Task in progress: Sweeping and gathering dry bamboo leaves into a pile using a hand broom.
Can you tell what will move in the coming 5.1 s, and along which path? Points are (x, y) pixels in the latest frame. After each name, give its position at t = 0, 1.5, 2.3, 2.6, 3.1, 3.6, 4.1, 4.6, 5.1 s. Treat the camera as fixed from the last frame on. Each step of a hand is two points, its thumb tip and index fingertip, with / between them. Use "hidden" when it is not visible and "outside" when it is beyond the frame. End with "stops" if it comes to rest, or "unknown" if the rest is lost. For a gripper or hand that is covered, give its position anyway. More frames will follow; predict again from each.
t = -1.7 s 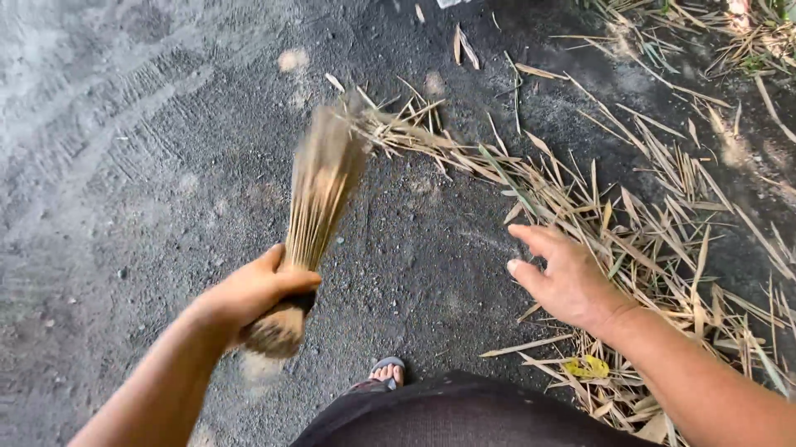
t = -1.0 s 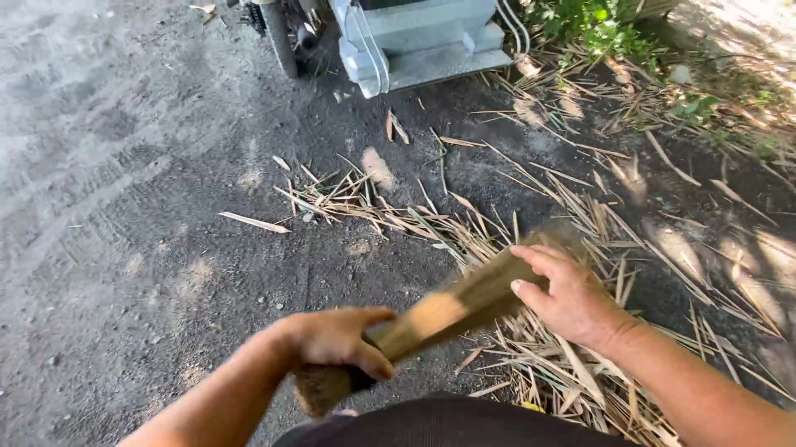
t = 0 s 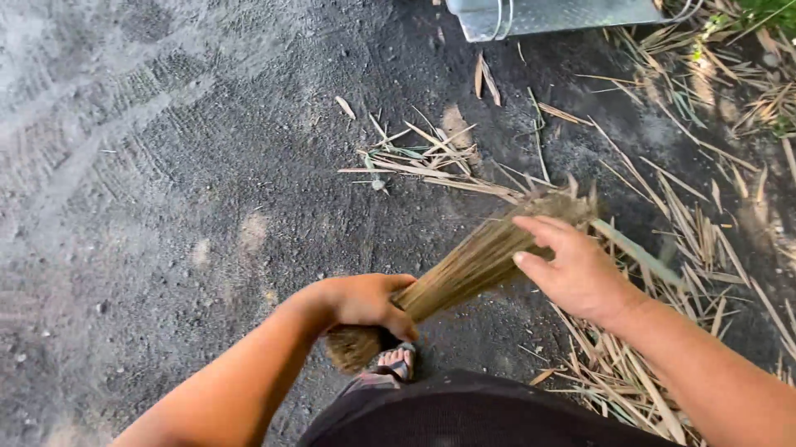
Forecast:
stick hand broom: (454, 276) (350, 232) (467, 220) (367, 162) (486, 162) (331, 103) (505, 160) (414, 150) (642, 212)
pile of dry bamboo leaves: (622, 292) (673, 314) (673, 314) (673, 314) (651, 232) (623, 180) (618, 183) (690, 200) outside
left hand: (411, 339)/(422, 297) (376, 274)/(360, 276) (469, 273)/(438, 243) (394, 187)/(390, 202) (442, 193)/(445, 173) (354, 134)/(345, 144) (464, 186)/(463, 159) (442, 187)/(407, 182) (625, 240)/(610, 208)
right hand: (514, 257)/(511, 217) (590, 277)/(592, 241) (711, 269)/(706, 228) (652, 258)/(655, 222) (561, 158)/(563, 133) (522, 141)/(522, 117) (531, 130)/(529, 104) (580, 164)/(581, 140) (766, 192)/(771, 162)

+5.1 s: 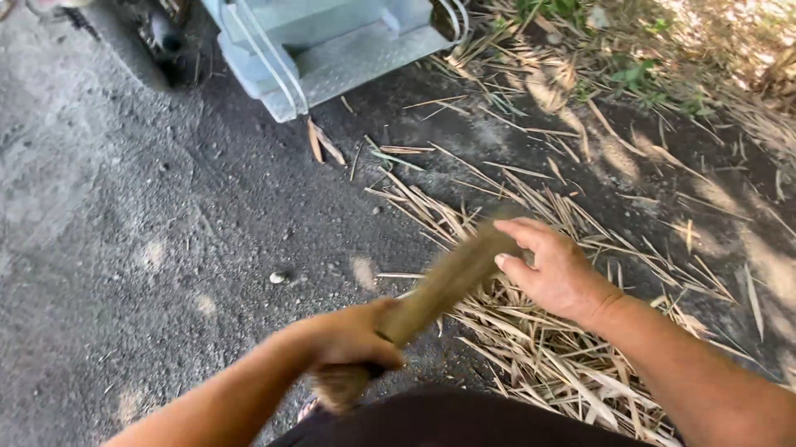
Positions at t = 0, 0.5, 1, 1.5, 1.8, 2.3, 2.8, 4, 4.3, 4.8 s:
stick hand broom: (420, 310) (322, 230) (388, 193) (243, 190) (402, 182) (326, 193) (510, 268) (643, 330) (598, 410) (680, 427)
pile of dry bamboo leaves: (553, 317) (580, 318) (509, 247) (526, 265) (526, 265) (526, 265) (612, 353) (644, 398) (691, 412) outside
left hand: (401, 365)/(401, 307) (357, 259)/(350, 274) (348, 237)/(358, 207) (288, 217)/(273, 226) (385, 208)/(386, 196) (339, 231)/(321, 221) (515, 297)/(495, 292) (629, 377)/(625, 356) (604, 445)/outside outside
right hand: (503, 259)/(501, 223) (510, 265)/(512, 236) (445, 214)/(448, 191) (419, 212)/(421, 190) (427, 221)/(430, 198) (464, 236)/(467, 211) (565, 291)/(568, 261) (624, 348)/(606, 348) outside/(624, 417) outside

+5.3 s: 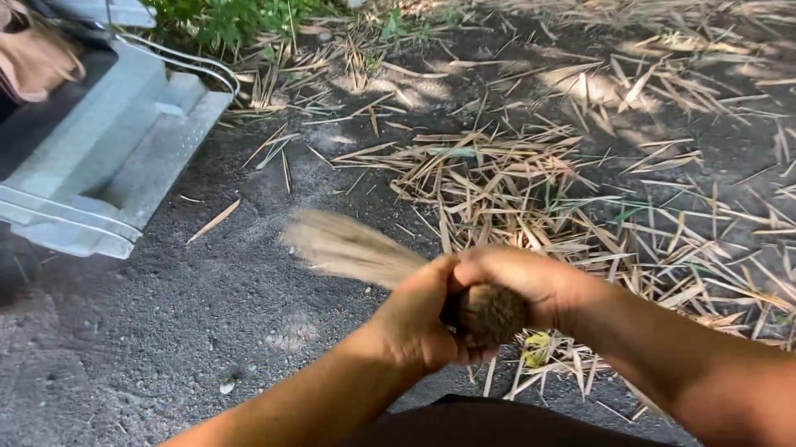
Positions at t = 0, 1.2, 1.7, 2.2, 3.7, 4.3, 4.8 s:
stick hand broom: (404, 271) (267, 268) (249, 195) (382, 175) (177, 165) (276, 117) (208, 128)
left hand: (459, 247)/(491, 267) (314, 253)/(328, 269) (252, 223)/(266, 220) (392, 188)/(391, 205) (188, 184)/(179, 180) (253, 138)/(277, 141) (225, 131)/(223, 140)
right hand: (460, 278)/(446, 283) (303, 203)/(321, 183) (347, 160)/(356, 145) (437, 120)/(438, 102) (253, 125)/(264, 121) (299, 103)/(305, 98) (329, 71)/(334, 70)

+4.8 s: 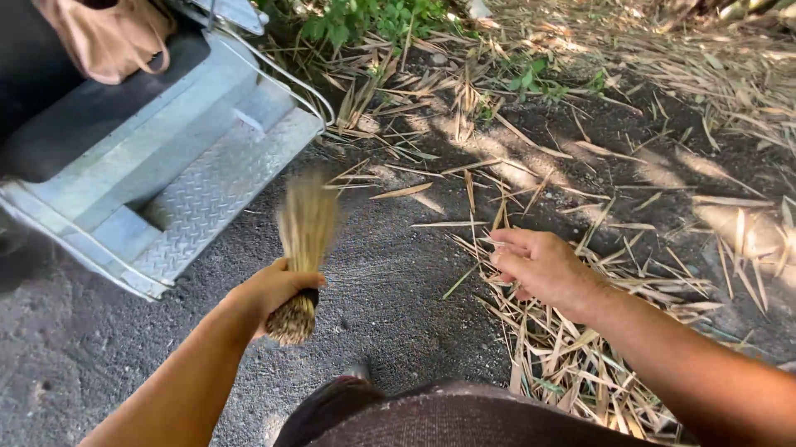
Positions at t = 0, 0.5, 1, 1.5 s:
stick hand broom: (302, 258) (406, 157) (345, 168) (476, 110)
left hand: (323, 278)/(315, 269) (396, 170)/(401, 181) (356, 177)/(370, 205) (399, 146)/(400, 150)
right hand: (494, 258)/(492, 236) (420, 193)/(424, 217) (353, 159)/(343, 190) (471, 104)/(468, 116)

